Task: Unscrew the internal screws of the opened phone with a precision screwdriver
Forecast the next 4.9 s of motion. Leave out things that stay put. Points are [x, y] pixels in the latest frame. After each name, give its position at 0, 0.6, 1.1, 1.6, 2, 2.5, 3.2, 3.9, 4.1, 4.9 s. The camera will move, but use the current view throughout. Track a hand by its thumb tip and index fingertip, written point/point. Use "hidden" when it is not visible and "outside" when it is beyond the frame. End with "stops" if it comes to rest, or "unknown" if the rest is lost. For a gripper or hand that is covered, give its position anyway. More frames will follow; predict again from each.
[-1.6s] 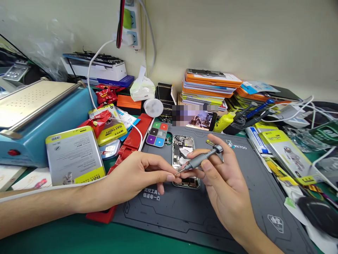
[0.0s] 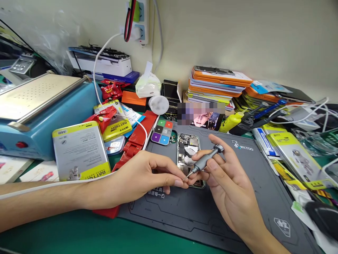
gray precision screwdriver: [204, 162] [205, 163] [200, 168] [197, 169] [197, 170] [190, 174] [191, 179] [191, 175] [202, 165] [205, 164]
left hand: [188, 185]/[191, 184] [187, 201]/[189, 194] [177, 154]/[159, 175] [178, 154]/[157, 177] [179, 157]/[158, 179] [178, 161]/[157, 178] [178, 168]/[162, 187] [179, 167]/[184, 171] [177, 171]/[184, 172] [172, 183]/[184, 188]
right hand: [212, 156]/[211, 137] [210, 156]/[210, 135] [195, 173]/[204, 150] [193, 176]/[198, 152] [192, 177]/[198, 153] [204, 190]/[196, 162] [200, 185]/[187, 169] [190, 183]/[190, 162] [200, 168]/[212, 142] [204, 172]/[211, 147]

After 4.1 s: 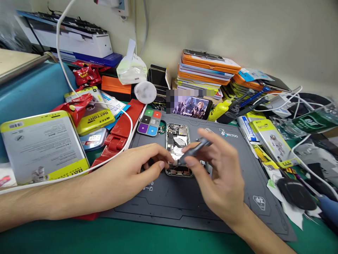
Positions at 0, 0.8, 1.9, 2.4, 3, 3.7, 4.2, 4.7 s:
gray precision screwdriver: [191, 153] [194, 152] [224, 142] [197, 155] [201, 152] [192, 151] [190, 151] [183, 155]
left hand: [165, 161]/[172, 162] [161, 174]/[172, 178] [161, 175]/[170, 185] unknown
right hand: [189, 156]/[201, 129] [192, 160]/[200, 134] [219, 136]/[216, 134] [205, 149]/[212, 126] [193, 156]/[209, 130] [187, 157]/[198, 132] [184, 159]/[194, 133] [189, 163]/[187, 136]

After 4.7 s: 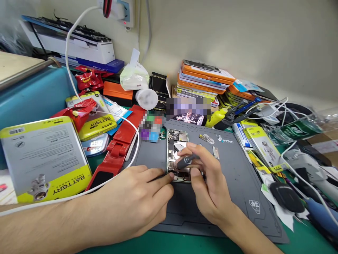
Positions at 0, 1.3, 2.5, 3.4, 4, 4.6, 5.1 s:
gray precision screwdriver: [186, 162] [203, 163] [180, 162] [201, 153] [198, 158] [201, 151] [197, 152]
left hand: [170, 198]/[173, 190] [161, 184]/[162, 192] [166, 216]/[159, 215] [166, 213]/[158, 214] [170, 178]/[172, 186] [166, 181]/[168, 184] [168, 185]/[169, 185]
right hand: [190, 169]/[190, 144] [199, 165]/[220, 142] [181, 168]/[181, 145] [205, 154]/[216, 132] [207, 155]/[211, 132] [209, 149]/[214, 130] [204, 150]/[208, 131]

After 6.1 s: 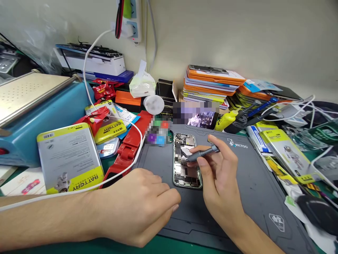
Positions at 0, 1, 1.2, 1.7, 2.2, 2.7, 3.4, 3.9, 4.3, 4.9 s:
gray precision screwdriver: [199, 155] [190, 158] [192, 157] [194, 157] [203, 163] [194, 158] [189, 155] [191, 155] [191, 154] [206, 153]
left hand: [172, 206]/[170, 208] [173, 206]/[169, 209] [171, 204]/[167, 209] [174, 176]/[172, 186] [175, 175]/[181, 180] [174, 194]/[169, 199] [175, 194]/[165, 199] [175, 195]/[166, 200] [175, 195]/[165, 201] [176, 189]/[171, 194]
right hand: [201, 160]/[209, 137] [190, 163]/[189, 142] [197, 165]/[193, 140] [196, 164]/[200, 138] [209, 165]/[220, 138] [194, 165]/[204, 142] [188, 162]/[193, 140] [195, 163]/[197, 137] [191, 160]/[201, 134] [211, 156]/[224, 131]

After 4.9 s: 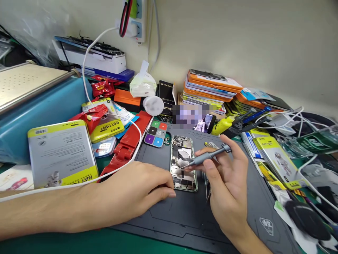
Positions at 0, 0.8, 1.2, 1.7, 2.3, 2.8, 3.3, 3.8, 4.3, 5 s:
gray precision screwdriver: [204, 157] [195, 166] [193, 166] [188, 169] stops
left hand: [173, 192]/[167, 197] [160, 193]/[163, 194] [158, 194]/[162, 197] [160, 195]/[164, 194] [163, 193]/[165, 194] [164, 193]/[165, 195] [161, 195]/[164, 194] stops
right hand: [209, 160]/[222, 137] [194, 175]/[205, 150] [192, 174]/[202, 149] [193, 175]/[197, 153] [196, 175]/[193, 153] [196, 175]/[190, 155] [193, 175]/[190, 156] [195, 175]/[191, 155] [195, 175]/[192, 155] [193, 175]/[193, 152]

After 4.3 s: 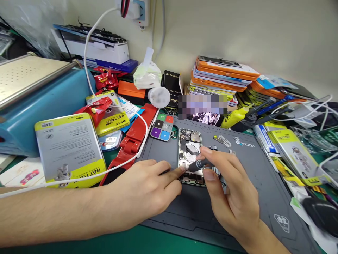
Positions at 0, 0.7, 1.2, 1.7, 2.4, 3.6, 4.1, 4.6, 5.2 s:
gray precision screwdriver: [198, 164] [199, 164] [200, 162] [201, 164] [227, 158] [215, 162] [214, 159] stops
left hand: [170, 187]/[172, 187] [169, 188]/[171, 188] [181, 187]/[174, 185] [185, 188]/[178, 201] [188, 180]/[185, 186] [190, 183]/[189, 186] [189, 178]/[191, 184] [189, 175]/[195, 181] [191, 181]/[196, 187]
right hand: [206, 170]/[206, 149] [204, 170]/[206, 146] [204, 172]/[209, 144] [197, 170]/[202, 146] [232, 158]/[250, 130] [222, 161]/[233, 134] [221, 155]/[231, 130] [222, 155]/[234, 130] [223, 158]/[228, 131]

